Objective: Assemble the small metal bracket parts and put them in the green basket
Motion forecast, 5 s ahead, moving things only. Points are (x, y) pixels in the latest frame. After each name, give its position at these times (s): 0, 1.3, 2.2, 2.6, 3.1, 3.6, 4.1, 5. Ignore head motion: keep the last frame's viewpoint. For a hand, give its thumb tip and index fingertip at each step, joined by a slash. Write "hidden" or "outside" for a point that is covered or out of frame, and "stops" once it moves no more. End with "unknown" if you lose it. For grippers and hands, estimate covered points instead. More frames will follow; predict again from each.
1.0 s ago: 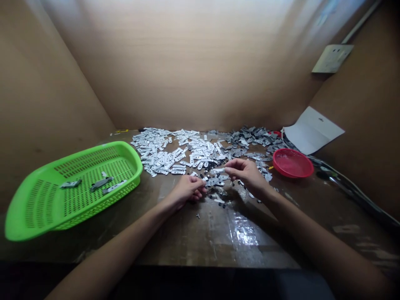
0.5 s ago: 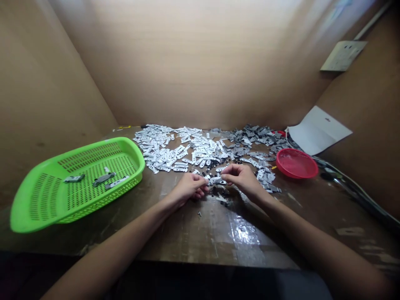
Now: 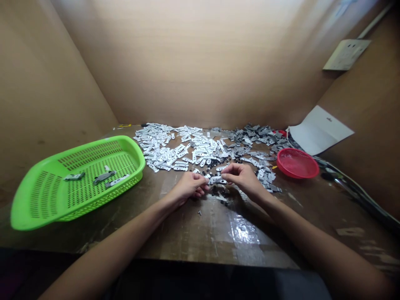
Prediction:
white metal bracket cover plate: (216, 178) (215, 176) (210, 179) (152, 151) (113, 167) stops
grey metal bracket base plate: hidden hidden hidden hidden hidden (205, 177) (216, 180) (216, 180)
left hand: (211, 181)/(209, 186) (210, 177)/(208, 182) (215, 181)/(213, 183) (147, 144)/(153, 146) (186, 155)/(191, 152) (199, 163)/(202, 162) (209, 174)/(209, 174) (209, 176)/(206, 179)
right hand: (224, 176)/(224, 175) (224, 174)/(225, 179) (218, 176)/(219, 180) (234, 162)/(231, 156) (232, 166)/(226, 160) (231, 160)/(225, 153) (232, 165)/(228, 159) (241, 175)/(237, 175)

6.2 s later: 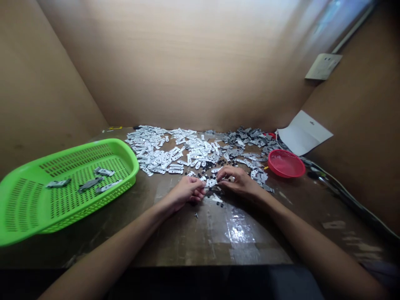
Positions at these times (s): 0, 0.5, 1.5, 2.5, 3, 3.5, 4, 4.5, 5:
right hand: (222, 183)/(220, 182) (222, 183)/(219, 182) (223, 181)/(221, 180) (239, 175)/(237, 175) (237, 172)/(236, 172) (238, 174)/(236, 174) (237, 171)/(233, 170) (217, 186)/(217, 184) (212, 192)/(210, 191)

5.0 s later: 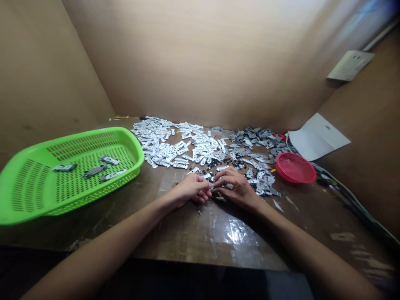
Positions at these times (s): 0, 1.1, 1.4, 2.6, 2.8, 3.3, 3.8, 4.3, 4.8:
grey metal bracket base plate: (214, 187) (222, 194) (217, 198) (219, 190) (218, 190) (218, 189) (219, 189) (217, 188) (215, 183)
left hand: (214, 186)/(211, 192) (219, 194)/(213, 199) (219, 197)/(213, 202) (217, 189)/(210, 197) (216, 189)/(210, 197) (217, 189)/(211, 196) (217, 189)/(210, 196) (215, 188)/(210, 196) (213, 182)/(209, 188)
right hand: (217, 191)/(215, 189) (223, 181)/(217, 179) (220, 189)/(214, 183) (229, 181)/(227, 182) (228, 182)/(226, 183) (227, 182)/(227, 183) (228, 181)/(227, 182) (225, 182)/(224, 181) (227, 176)/(224, 173)

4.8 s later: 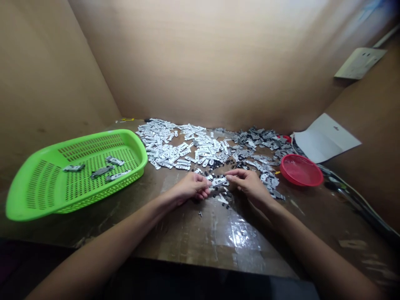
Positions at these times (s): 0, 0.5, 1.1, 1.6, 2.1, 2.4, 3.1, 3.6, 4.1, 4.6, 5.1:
white metal bracket cover plate: (219, 181) (219, 181) (217, 181) (208, 179) (153, 177) (117, 175) stops
grey metal bracket base plate: hidden hidden hidden hidden hidden (207, 178) (211, 179) (215, 181) stops
left hand: (214, 184)/(211, 190) (214, 183)/(211, 190) (218, 183)/(215, 184) (209, 180)/(206, 180) (152, 161)/(149, 157) (207, 176)/(205, 175) (213, 179)/(210, 185) (211, 184)/(208, 186) stops
right hand: (229, 177)/(226, 175) (228, 179)/(226, 186) (224, 180)/(224, 187) (224, 180)/(219, 182) (232, 172)/(228, 167) (224, 163)/(218, 158) (220, 179)/(209, 171) (224, 159)/(223, 157) (224, 164)/(224, 165) (231, 171)/(229, 171) (232, 170)/(229, 170)

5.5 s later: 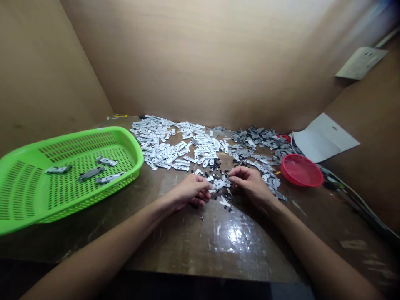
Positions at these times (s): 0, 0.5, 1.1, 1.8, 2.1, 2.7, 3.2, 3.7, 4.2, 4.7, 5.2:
white metal bracket cover plate: hidden hidden hidden hidden hidden hidden hidden hidden hidden (238, 170) (225, 180)
right hand: (231, 179)/(230, 176) (228, 185)/(227, 184) (229, 165)/(226, 165) (234, 173)/(231, 172) (236, 172)/(231, 168) (225, 185)/(225, 183) (219, 191)/(217, 188) (244, 173)/(239, 173) (259, 185)/(254, 186) (247, 169)/(242, 165) (235, 175)/(233, 175)

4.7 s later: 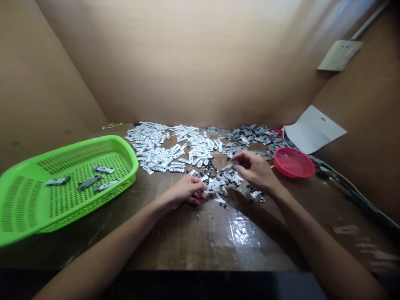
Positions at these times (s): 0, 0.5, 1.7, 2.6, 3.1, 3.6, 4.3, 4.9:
grey metal bracket base plate: (212, 186) (211, 187) (208, 181) (209, 180) stops
white metal bracket cover plate: (229, 167) (216, 178) (211, 178) (221, 171) (221, 169) hidden hidden hidden
left hand: (209, 188)/(205, 192) (208, 188)/(205, 192) (205, 183)/(204, 186) (204, 183)/(203, 186) (204, 182)/(203, 186) (204, 182)/(201, 186) (204, 183)/(202, 187) (203, 180)/(200, 184)
right hand: (236, 166)/(232, 162) (224, 172)/(224, 172) (219, 175)/(217, 174) (229, 167)/(227, 166) (231, 165)/(229, 164) (224, 180)/(221, 176) (219, 180)/(215, 179) (226, 186)/(222, 187)

